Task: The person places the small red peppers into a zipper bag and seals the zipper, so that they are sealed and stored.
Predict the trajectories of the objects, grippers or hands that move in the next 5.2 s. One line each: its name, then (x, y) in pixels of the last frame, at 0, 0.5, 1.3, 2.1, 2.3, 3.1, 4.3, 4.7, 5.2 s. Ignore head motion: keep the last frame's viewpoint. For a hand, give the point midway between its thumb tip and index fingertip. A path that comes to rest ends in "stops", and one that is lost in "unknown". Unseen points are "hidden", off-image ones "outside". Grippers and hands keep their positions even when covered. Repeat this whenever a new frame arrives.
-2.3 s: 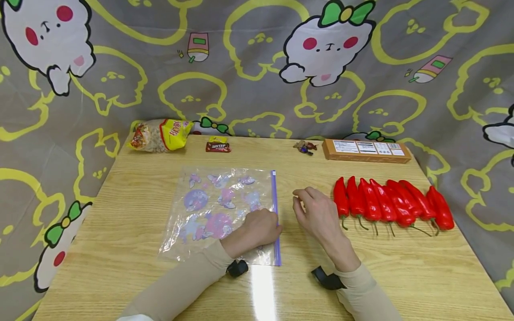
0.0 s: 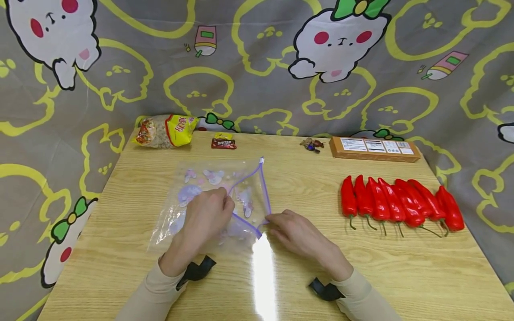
clear zipper bag with purple seal: (209, 203) (202, 203) (199, 205) (199, 205) (198, 206) stops
small red pepper: (349, 196) (349, 196) (346, 193) (288, 193) (266, 203) (241, 212) (219, 213) stops
small red pepper: (362, 196) (362, 196) (362, 196) (362, 196) (362, 196) (362, 196) (362, 196) (349, 194) (355, 194)
left hand: (232, 204) (237, 202) stops
right hand: (276, 225) (291, 210) (356, 205) (313, 199) (291, 206) (252, 212) (310, 194) (358, 191) (364, 201)

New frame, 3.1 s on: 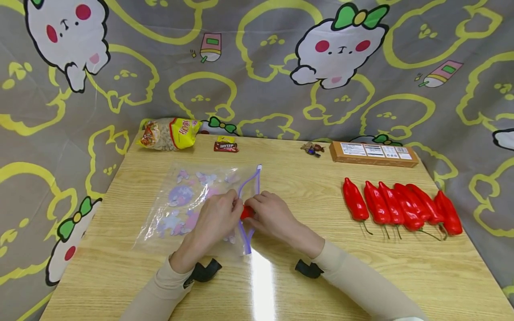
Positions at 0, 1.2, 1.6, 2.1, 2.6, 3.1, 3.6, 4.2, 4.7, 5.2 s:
small red pepper: (243, 212) (222, 212) stops
small red pepper: (355, 200) (355, 200) (349, 195) (354, 195) (337, 187) (279, 199) (252, 205) (235, 204) (229, 202) (229, 202)
right hand: (254, 213) (311, 196) (358, 194) (364, 204) (349, 192) (301, 202) (274, 205) (250, 206) (257, 204) (342, 186)

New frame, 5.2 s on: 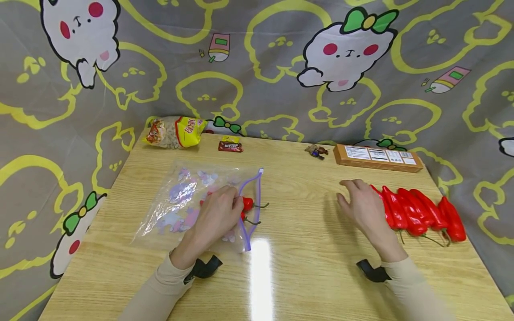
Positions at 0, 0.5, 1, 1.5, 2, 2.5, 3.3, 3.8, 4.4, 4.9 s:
small red pepper: (383, 206) (375, 200) (375, 202) (368, 198) (297, 187) (266, 193) (244, 191) (231, 187) stops
small red pepper: (396, 209) (396, 209) (396, 209) (396, 209) (396, 209) (396, 209) (396, 209) (396, 209) (396, 209) (386, 203)
right hand: (346, 188) (382, 203) (386, 211) (378, 205) (311, 191) (282, 195) (264, 194) (257, 194) (299, 190) (386, 198)

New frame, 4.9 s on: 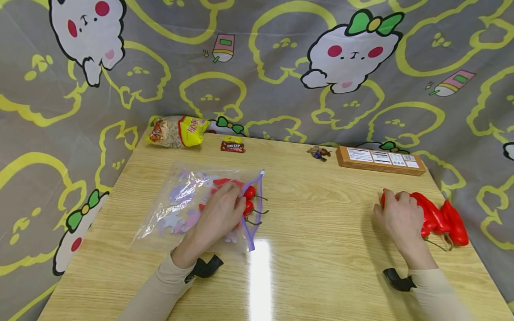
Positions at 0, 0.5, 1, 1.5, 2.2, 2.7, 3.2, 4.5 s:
small red pepper: (389, 205) (389, 205) (389, 207) (370, 192) (268, 222) (247, 228) (230, 232) (228, 234)
right hand: (389, 200) (397, 213) (401, 215) (378, 192) (290, 221) (272, 226) (252, 227) (385, 186)

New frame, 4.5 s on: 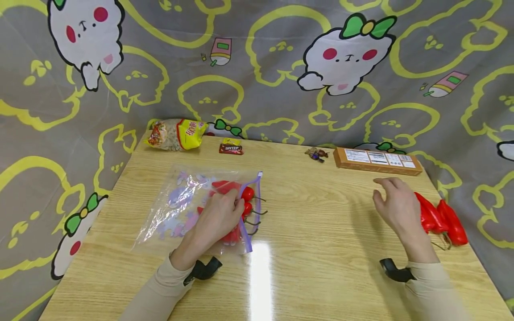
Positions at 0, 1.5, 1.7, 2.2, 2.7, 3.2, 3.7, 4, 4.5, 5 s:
small red pepper: hidden (390, 205) (370, 201) (317, 205) (269, 219) (243, 219) (224, 219) (216, 217) stops
right hand: (382, 186) (395, 203) (377, 191) (321, 196) (281, 218) (266, 216) (252, 213) (247, 213) (287, 198) (406, 188)

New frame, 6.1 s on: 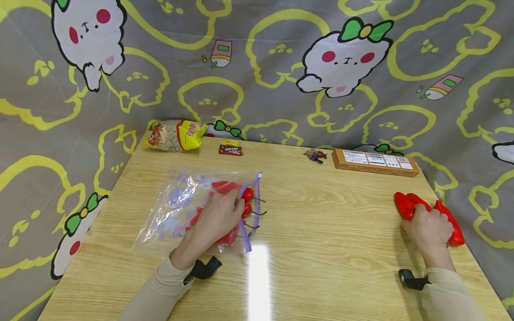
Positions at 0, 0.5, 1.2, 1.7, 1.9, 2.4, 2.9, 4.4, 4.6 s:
small red pepper: (407, 208) (362, 188) (271, 200) (249, 199) (240, 197) (227, 194) stops
right hand: (419, 218) (373, 195) (290, 203) (269, 202) (260, 202) (250, 202) (301, 192) (429, 219) (428, 217)

